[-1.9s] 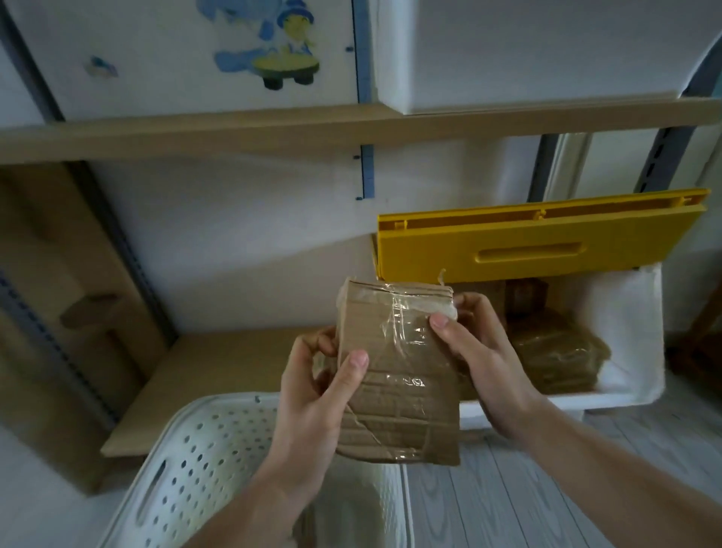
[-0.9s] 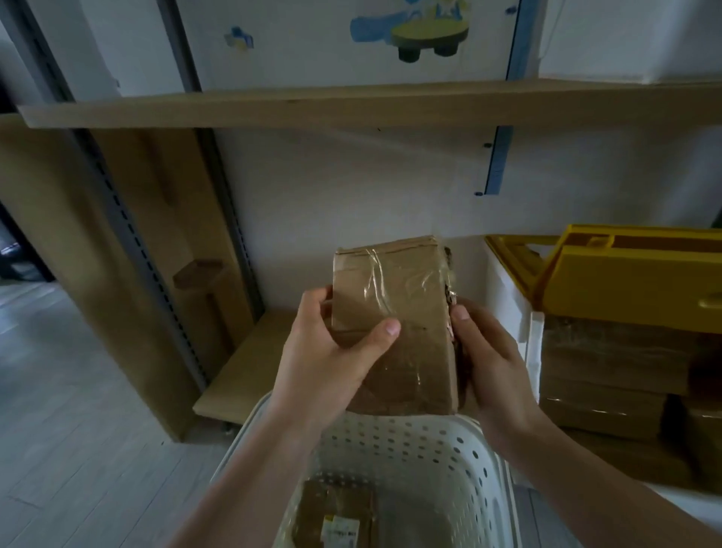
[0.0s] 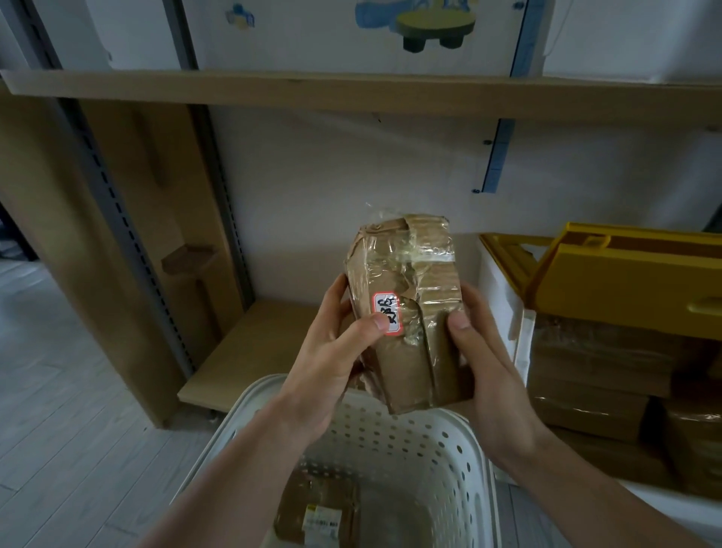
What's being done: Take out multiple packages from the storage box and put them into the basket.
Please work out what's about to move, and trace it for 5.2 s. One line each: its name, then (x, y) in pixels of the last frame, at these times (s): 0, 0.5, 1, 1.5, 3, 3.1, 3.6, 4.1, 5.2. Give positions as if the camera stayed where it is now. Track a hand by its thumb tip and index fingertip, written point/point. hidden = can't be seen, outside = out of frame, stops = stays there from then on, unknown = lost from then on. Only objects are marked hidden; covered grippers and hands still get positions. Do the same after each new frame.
small tape-wrapped cardboard parcel: (408, 313) (427, 325) (419, 311) (411, 315) (404, 324) (401, 329) (368, 353) (329, 429) (315, 530)
left hand: (391, 325)/(371, 270) (407, 341)/(389, 271) (371, 302)/(371, 263) (392, 313)/(367, 300) (366, 323)/(359, 305) (362, 327)/(355, 308) (331, 351)/(315, 324) (300, 379)/(286, 367) (305, 497)/(287, 503)
right hand: (450, 314)/(436, 278) (475, 318)/(442, 290) (464, 328)/(456, 299) (467, 337)/(453, 294) (442, 356)/(461, 290) (438, 358)/(457, 291) (405, 404)/(425, 301) (375, 437)/(376, 372) (337, 499)/(359, 501)

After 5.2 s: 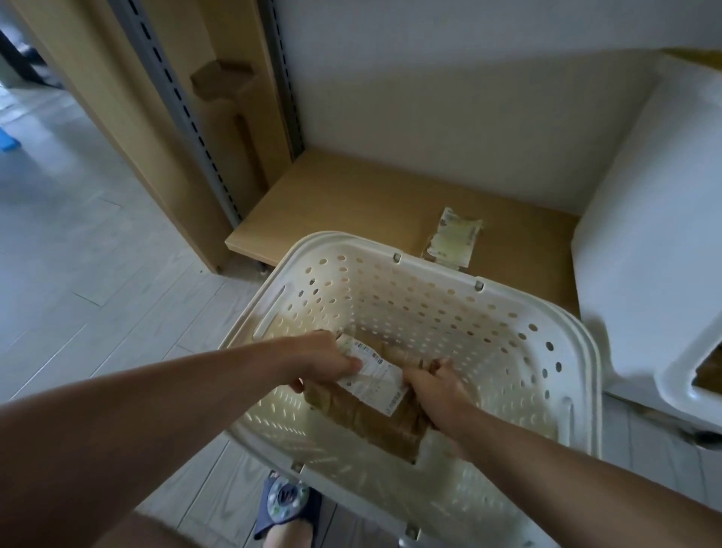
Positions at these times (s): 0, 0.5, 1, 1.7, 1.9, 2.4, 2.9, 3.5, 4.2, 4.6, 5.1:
small tape-wrapped cardboard parcel: (368, 395) (349, 418) (342, 429) (338, 427) (336, 429) (338, 424) (355, 411) stops
left hand: (358, 363)/(338, 363) (340, 383)/(318, 377) (322, 408)/(311, 385) (314, 383)/(313, 392) (314, 381)/(313, 386) (337, 369)/(338, 370) (359, 373)/(371, 360) (502, 374)/(516, 239) outside outside outside
right hand: (393, 371)/(413, 374) (365, 389)/(372, 390) (361, 414)/(378, 409) (374, 411)/(392, 397) (375, 410)/(395, 396) (367, 399)/(408, 371) (401, 392)/(407, 333) (542, 378)/(584, 233) outside outside outside

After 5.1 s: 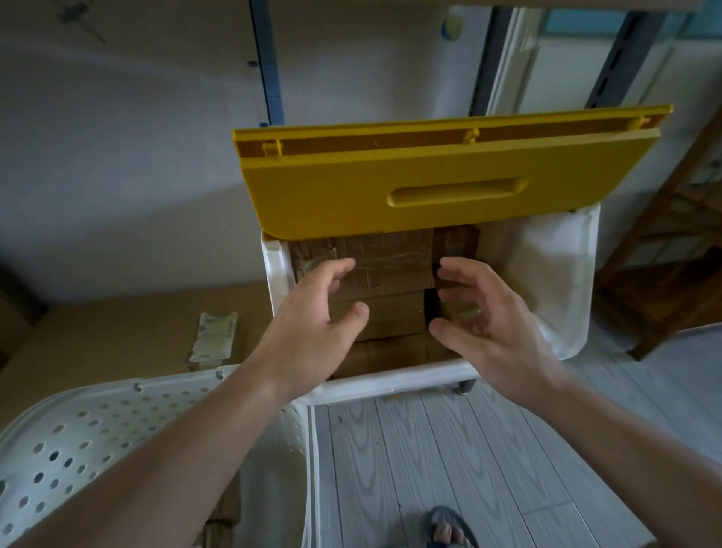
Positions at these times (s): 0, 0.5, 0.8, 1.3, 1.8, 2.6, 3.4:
large cardboard box with blue-tabbed label: (370, 264) (370, 264) (366, 264) (378, 265) (395, 267) (429, 315) (330, 369)
left hand: (365, 299)/(357, 251) (362, 302)/(315, 253) (370, 282)/(308, 246) (372, 283)/(352, 266) (359, 283)/(354, 264) (346, 268)/(358, 285) (192, 378)/(218, 370)
right hand: (429, 323)/(439, 262) (412, 296)/(438, 244) (399, 283)/(430, 239) (420, 271)/(446, 245) (444, 249)/(460, 244) (501, 275)/(484, 297) (508, 372)/(411, 323)

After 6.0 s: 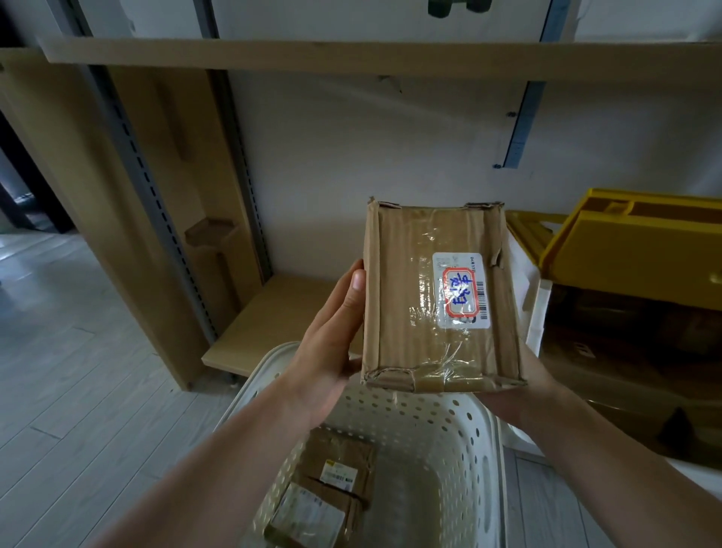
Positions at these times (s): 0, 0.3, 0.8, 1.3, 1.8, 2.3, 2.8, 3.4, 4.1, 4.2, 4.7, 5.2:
large cardboard box with blue-tabbed label: (439, 297) (435, 301) (388, 294) (388, 281) (397, 294) (390, 282) (383, 269) (387, 251) (384, 247) (383, 263) (385, 283) (398, 290)
left hand: (377, 276)/(385, 268) (381, 292)/(399, 276) (326, 257)/(334, 262) (285, 249)/(296, 250) (331, 267)/(328, 251) unknown
right hand: (458, 333)/(455, 311) (468, 305)/(439, 299) (455, 318)/(441, 301) (452, 311)/(465, 255) (460, 336)/(473, 247) unknown

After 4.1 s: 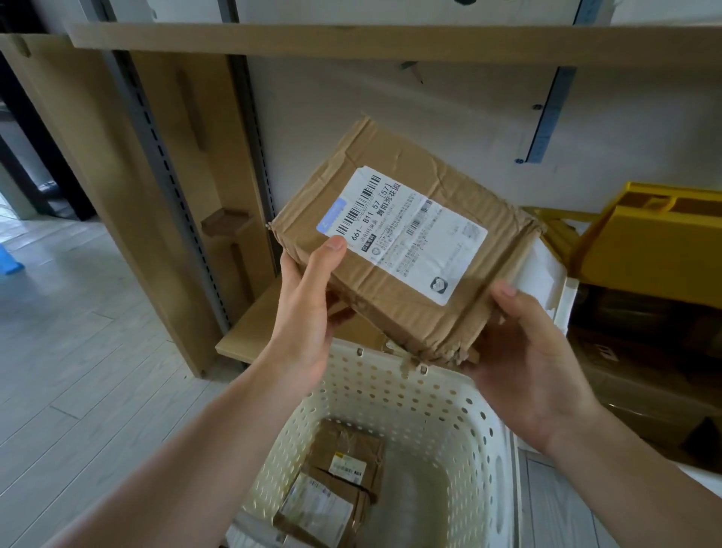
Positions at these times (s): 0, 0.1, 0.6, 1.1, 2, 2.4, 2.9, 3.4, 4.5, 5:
large cardboard box with blue-tabbed label: (406, 240) (403, 256) (405, 277) (418, 284) (403, 372) (404, 441) (400, 493) (400, 504) (404, 513) (403, 518)
left hand: (347, 244)/(333, 231) (345, 237)/(340, 233) (345, 218)/(341, 239) (364, 267)/(361, 233) (372, 336)/(379, 306) (371, 399)/(387, 392) (383, 440)/(369, 443) (391, 469)/(373, 457) (386, 512)/(375, 454) (381, 505)/(369, 459)
right hand: (487, 289)/(454, 292) (502, 280)/(468, 276) (466, 330)/(456, 294) (462, 309)/(435, 295) (435, 393)/(422, 384) (432, 441)/(427, 449) (420, 481)/(439, 476) (419, 503)/(436, 499) (427, 527)/(461, 496) (429, 521)/(439, 511)

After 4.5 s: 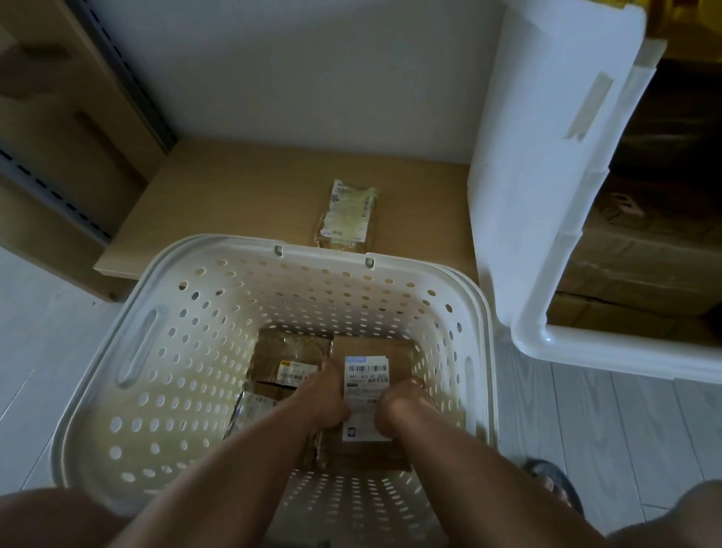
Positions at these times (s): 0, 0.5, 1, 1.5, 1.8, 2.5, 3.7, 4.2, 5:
cardboard box with cartoon print: (645, 246) (645, 246) (645, 246) (645, 246) (645, 246) (645, 246) (634, 236) (693, 232) outside
left hand: (345, 414)/(329, 355) (340, 405)/(322, 361) (322, 375)/(322, 371) (358, 371)/(371, 318) (308, 304)/(329, 191) (539, 302)/(602, 154) (658, 197)/(572, 169) (720, 198)/(631, 167) unknown
right hand: (389, 421)/(424, 382) (391, 411)/(402, 397) (379, 376)/(375, 364) (388, 397)/(367, 323) (411, 364)/(397, 216) (554, 314)/(560, 168) outside outside outside

